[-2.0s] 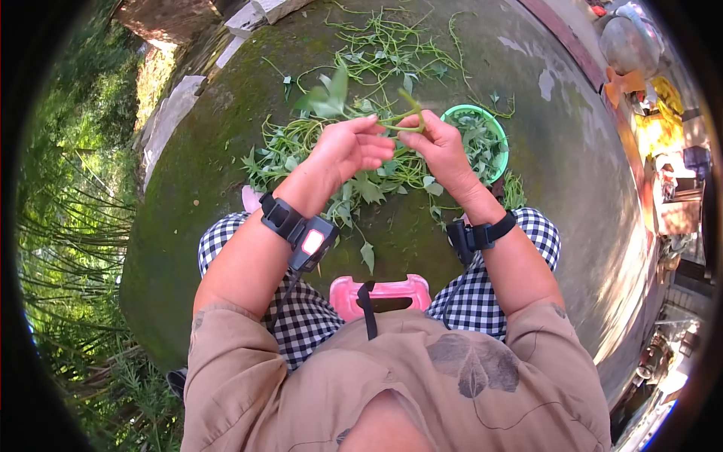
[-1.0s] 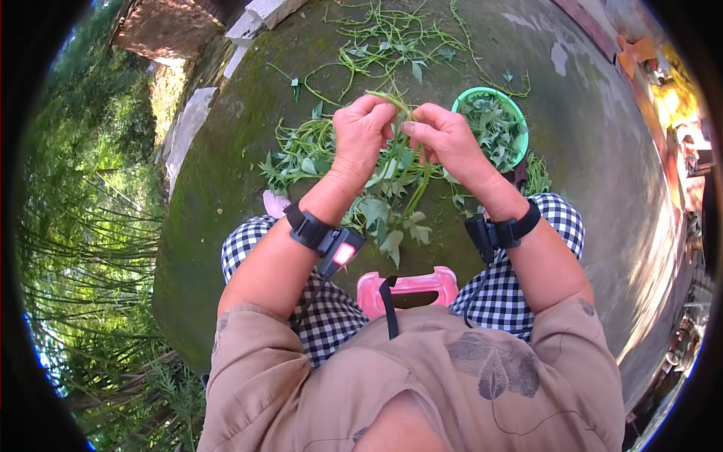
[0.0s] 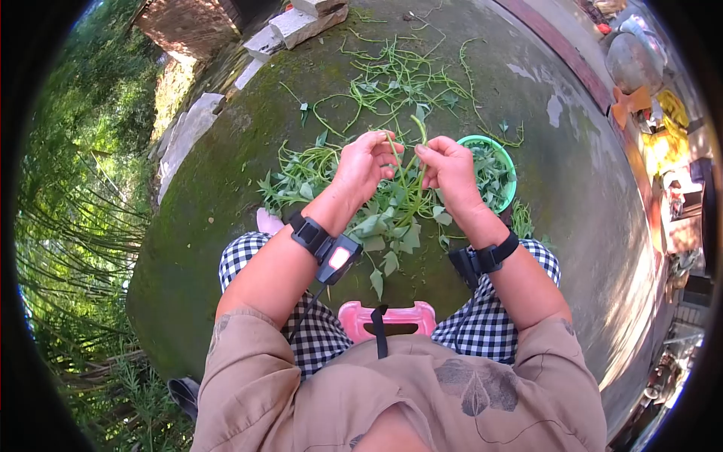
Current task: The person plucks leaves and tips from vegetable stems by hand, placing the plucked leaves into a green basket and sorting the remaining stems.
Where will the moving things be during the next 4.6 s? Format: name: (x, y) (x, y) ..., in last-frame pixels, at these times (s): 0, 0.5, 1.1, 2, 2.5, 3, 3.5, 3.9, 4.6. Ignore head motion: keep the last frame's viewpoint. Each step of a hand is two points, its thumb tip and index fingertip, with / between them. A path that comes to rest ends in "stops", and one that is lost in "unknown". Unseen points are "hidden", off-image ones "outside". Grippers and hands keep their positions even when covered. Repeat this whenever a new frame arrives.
long green vine stem: (424, 153) (420, 154) (415, 166) (412, 161) (418, 164) (428, 156) (459, 155) (427, 162) (404, 169)
bunch of leafy green stalks: (393, 186) (392, 188) (399, 201) (386, 191) (395, 192) (382, 179) (310, 154) (376, 205) (379, 203)
left hand: (380, 134)/(391, 137) (412, 149)/(415, 149) (404, 158)/(407, 164) (405, 159)/(399, 156) (397, 146)/(403, 150) (361, 118)/(369, 116) (257, 94)/(266, 89) (407, 175)/(410, 171) (395, 159)/(393, 161)
right hand: (419, 147)/(423, 158) (423, 155)/(423, 161) (412, 162)/(419, 168) (411, 155)/(420, 161) (417, 159)/(423, 167) (427, 149)/(428, 159) (466, 144)/(462, 152) (433, 145)/(429, 155) (404, 169)/(404, 174)

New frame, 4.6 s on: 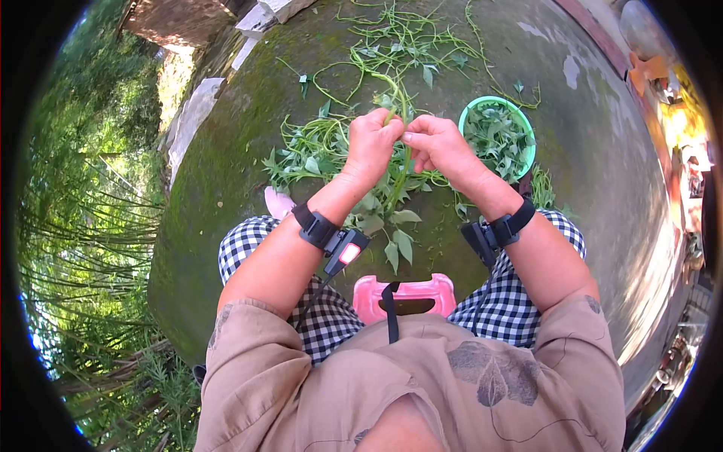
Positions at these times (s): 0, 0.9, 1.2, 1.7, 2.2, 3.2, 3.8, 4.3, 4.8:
long green vine stem: (407, 136) (422, 139) (425, 139) (416, 142) (441, 140) (443, 137) (422, 112) (419, 96) (412, 89)
bunch of leafy green stalks: (382, 175) (379, 176) (376, 173) (384, 167) (340, 138) (377, 177) (395, 172) (390, 161) (388, 154)
left hand: (396, 125)/(395, 127) (415, 125)/(413, 128) (408, 126)/(408, 123) (393, 113)/(397, 109) (305, 84)/(312, 79) (405, 147)/(402, 139) (415, 117)/(417, 120) (405, 100)/(405, 113) (397, 83)/(400, 92)
right hand: (407, 135)/(407, 141) (420, 130)/(423, 139) (421, 128)/(423, 138) (413, 134)/(415, 142) (438, 127)/(440, 134) (443, 122)/(446, 131) (424, 94)/(423, 103) (420, 89)/(418, 97) (420, 81)/(416, 87)

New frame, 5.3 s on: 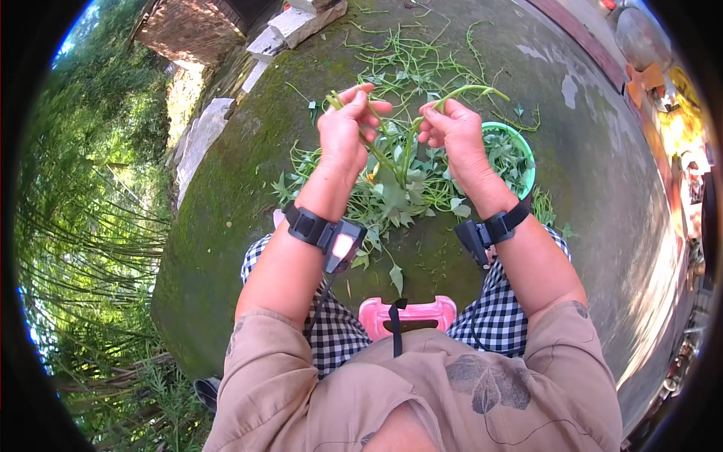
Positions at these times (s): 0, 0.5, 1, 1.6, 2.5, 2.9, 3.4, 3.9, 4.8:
long green vine stem: (419, 119) (463, 121) (434, 120) (415, 122) (416, 119) (421, 117) (425, 114) (437, 120) (467, 134)
bunch of leafy green stalks: (378, 156) (281, 148) (396, 198) (396, 185) (390, 183) (399, 179) (399, 176) (387, 157) (377, 188)
left hand: (362, 92)/(369, 87) (230, 90)/(229, 83) (433, 152)/(430, 151) (413, 133)/(411, 137) (405, 124)/(403, 135) (399, 120)/(406, 128) (408, 122)/(405, 122) (366, 97)/(374, 97) (406, 146)/(405, 144)
right hand: (428, 108)/(423, 112) (469, 108)/(465, 112) (430, 103)/(433, 110) (413, 125)/(420, 133) (412, 118)/(415, 129) (416, 117)/(417, 126) (421, 114)/(421, 122) (429, 126)/(434, 136) (468, 124)/(470, 133)

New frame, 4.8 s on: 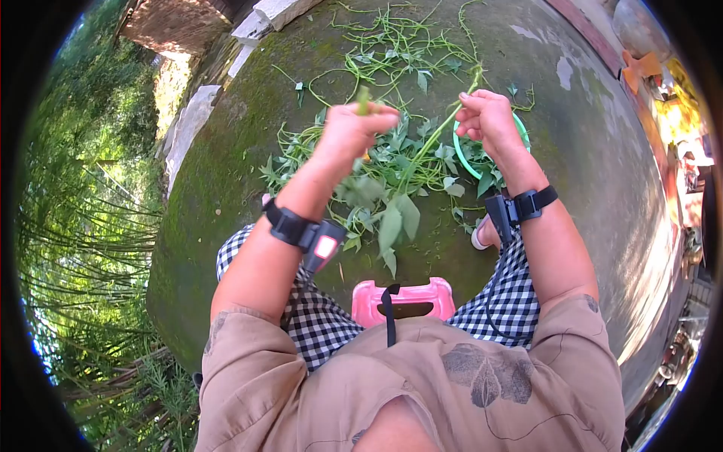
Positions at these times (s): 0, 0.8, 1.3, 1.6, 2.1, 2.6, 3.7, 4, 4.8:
long green vine stem: (461, 106) (446, 93) (438, 90) (439, 89) (454, 85) (487, 94) (458, 84) (449, 81) hidden
bunch of leafy green stalks: (364, 164) (393, 174) (393, 175) (397, 172) (381, 155) (314, 140) (392, 189) (370, 181) (378, 181)
left hand: (395, 119)/(394, 116) (424, 138)/(430, 143) (417, 129)/(417, 137) (408, 120)/(407, 131) (370, 97)/(378, 99) (321, 83)/(321, 82) (420, 147)/(427, 154) (391, 138)/(393, 143) (384, 124)/(390, 129)
right hand: (462, 95)/(464, 106) (434, 102)/(435, 107) (425, 107)/(428, 112) (424, 103)/(423, 104) (435, 96)/(435, 100) (474, 98)/(472, 101) (439, 92)/(441, 97) (428, 99)/(429, 107) (417, 84)/(437, 47)

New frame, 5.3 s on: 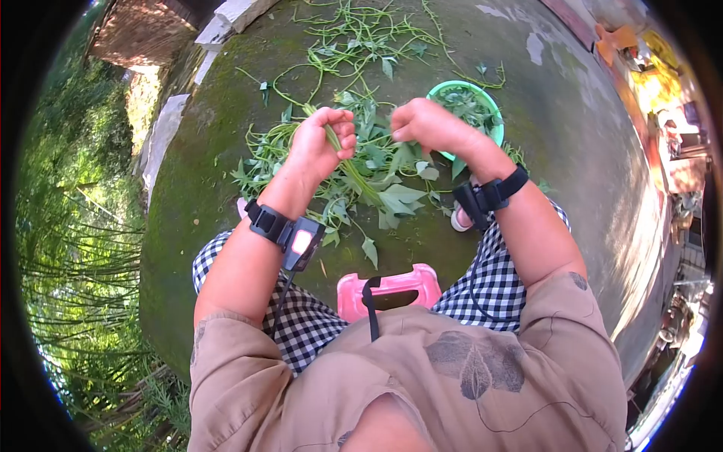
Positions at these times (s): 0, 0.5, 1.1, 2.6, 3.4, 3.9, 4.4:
bunch of leafy green stalks: (355, 172) (357, 174) (370, 164) (299, 110) (347, 143) (338, 140) (308, 130)
thin leafy vine sprig: hidden hidden hidden (360, 71) (375, 109) (362, 110) (384, 112)
left hand: (341, 112)/(349, 115) (354, 112)/(367, 113) (360, 108)/(384, 113) (275, 65)/(287, 62) (363, 116)/(360, 122) (346, 98)/(349, 100) (281, 78)/(292, 77)
right hand: (398, 139)/(398, 137) (497, 101)/(503, 86) (522, 234)/(482, 143) (389, 85)/(387, 79) (387, 106)/(394, 105) (373, 114)/(379, 109) (392, 115)/(396, 110)

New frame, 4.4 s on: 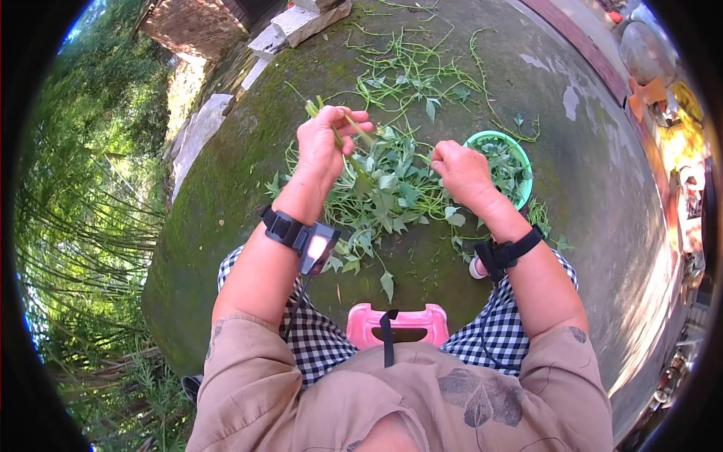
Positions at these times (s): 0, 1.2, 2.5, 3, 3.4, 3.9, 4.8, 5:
bunch of leafy green stalks: (356, 166) (374, 190) (373, 253) (369, 270) (388, 308) (368, 255) (385, 232) (388, 234)
thin leafy vine sprig: (427, 160) (407, 163) (482, 148) (486, 202) (452, 290) (405, 237) (466, 186) hidden
left hand: (339, 111)/(349, 112) (406, 157)/(404, 160) (410, 301)/(425, 286) (418, 295)/(417, 281) (435, 315)/(433, 309) (404, 255)/(399, 252) (421, 221)/(419, 222) (422, 223)/(420, 225)
right hand: (434, 164)/(439, 160) (415, 166)/(417, 160) (493, 119)/(491, 120) (495, 188)/(494, 190) (472, 276)/(469, 276) (415, 249)/(415, 244) (474, 174)/(472, 174) (510, 168)/(510, 166)

